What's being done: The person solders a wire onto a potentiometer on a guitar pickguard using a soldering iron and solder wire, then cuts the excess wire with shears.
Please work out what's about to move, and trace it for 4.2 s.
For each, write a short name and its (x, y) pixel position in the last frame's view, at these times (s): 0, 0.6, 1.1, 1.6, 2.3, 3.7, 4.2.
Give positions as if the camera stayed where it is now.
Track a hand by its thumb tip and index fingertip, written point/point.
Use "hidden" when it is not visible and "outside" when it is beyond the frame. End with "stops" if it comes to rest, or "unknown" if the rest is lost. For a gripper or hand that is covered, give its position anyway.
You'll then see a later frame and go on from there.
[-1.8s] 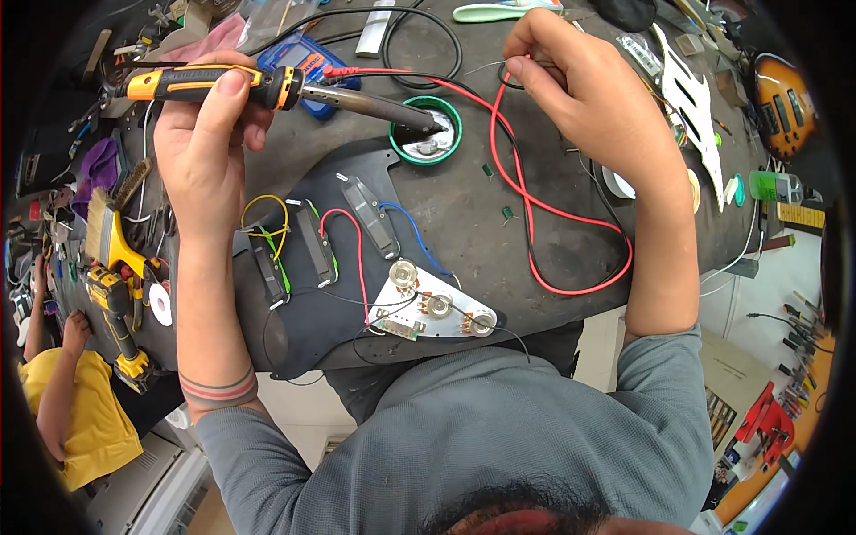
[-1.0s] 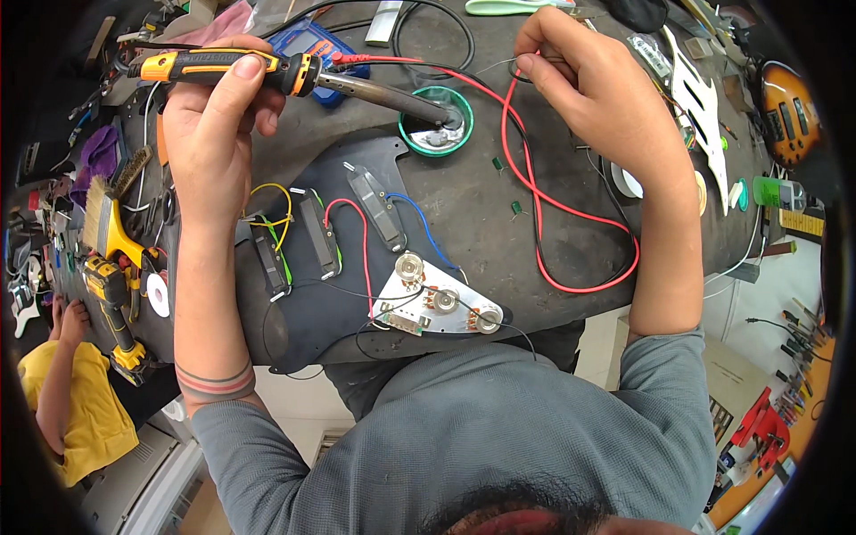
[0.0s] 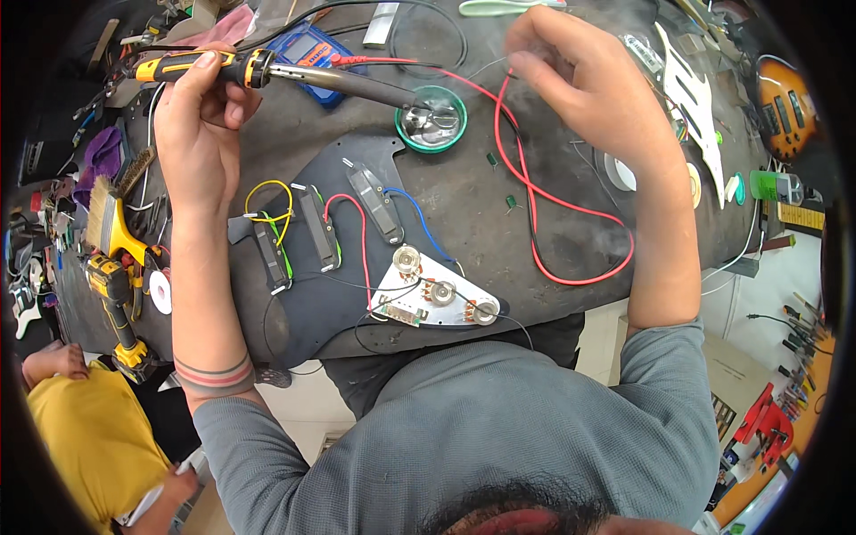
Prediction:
yellow and black soldering iron: (278, 70) (301, 73) (309, 72) (254, 66) (239, 50) (125, 79) (303, 99)
thin silver solder wire: (504, 58) (484, 78) (486, 81) (468, 93) (473, 83) (506, 87) (501, 255)
left hand: (201, 61)/(230, 49) (227, 55)/(249, 50) (229, 58)/(251, 40) (184, 62)/(210, 56) (166, 60)/(193, 57) (142, 67)/(176, 34) (211, 35)/(268, 32)
right hand: (523, 65)/(525, 53) (499, 81)/(503, 67) (500, 81)/(504, 70) (485, 97)/(486, 81) (492, 86)/(490, 72) (525, 102)/(533, 97) (506, 259)/(510, 250)

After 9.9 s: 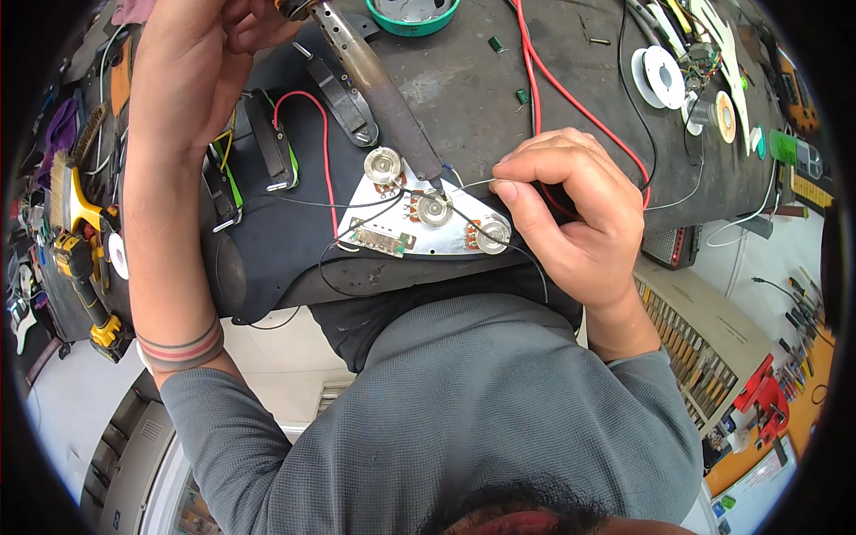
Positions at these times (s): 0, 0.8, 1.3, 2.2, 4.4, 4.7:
yellow and black soldering iron: (325, 16) (322, 16) (319, 12) outside (306, 25) (307, 27)
thin silver solder wire: (491, 181) (491, 181) (491, 182) outside (485, 179) (485, 178)

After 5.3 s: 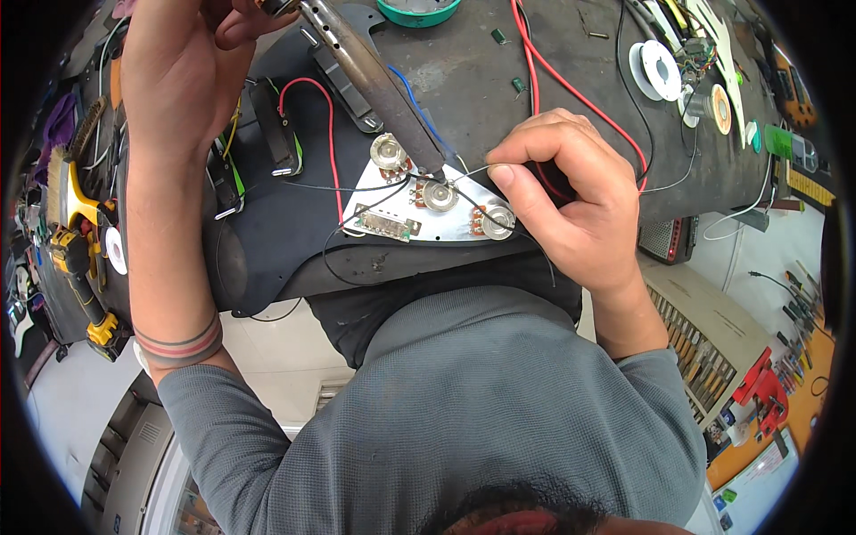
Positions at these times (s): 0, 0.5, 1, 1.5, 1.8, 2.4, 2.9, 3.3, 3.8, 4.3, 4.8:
yellow and black soldering iron: (316, 11) (316, 9) (311, 9) (313, 8) (310, 8) (302, 5) (295, 1) (297, 11) (330, 22) (329, 34) (333, 37)
thin silver solder wire: (487, 166) (482, 168) (487, 163) (482, 166) (483, 167) (481, 167) (507, 141) (521, 145) stops
thin black insulated wire: (492, 219) (492, 219) (492, 219) (492, 219) (492, 219) (492, 219) (492, 219) (491, 215) (482, 178) stops
right hand: (499, 169)/(506, 166) (494, 172)/(499, 169) (497, 168)/(504, 161) (493, 172)/(499, 165) (493, 175)/(498, 165) (492, 174)/(498, 167) (518, 160)/(517, 140) (498, 220)/(511, 201) (488, 191)/(502, 191) (495, 188)/(502, 187) (489, 193)/(503, 190)

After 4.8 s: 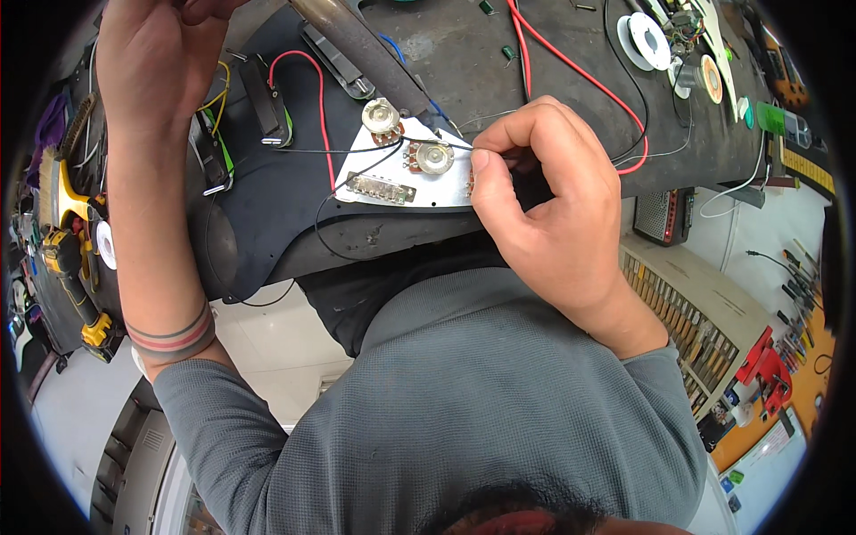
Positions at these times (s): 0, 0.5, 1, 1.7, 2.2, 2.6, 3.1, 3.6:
yellow and black soldering iron: (324, 13) (331, 14) (334, 19) (380, 31) (387, 30) stops

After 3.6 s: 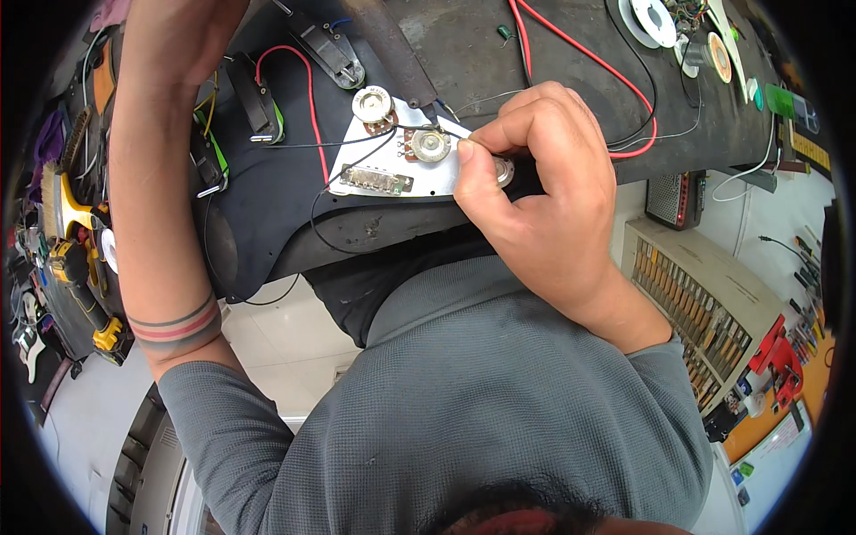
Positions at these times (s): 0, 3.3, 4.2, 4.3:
yellow and black soldering iron: (369, 16) (397, 10) hidden hidden
right hand: (471, 151)/(494, 151) (468, 152)/(493, 150) (602, 102)/(607, 97) (614, 89)/(612, 84)

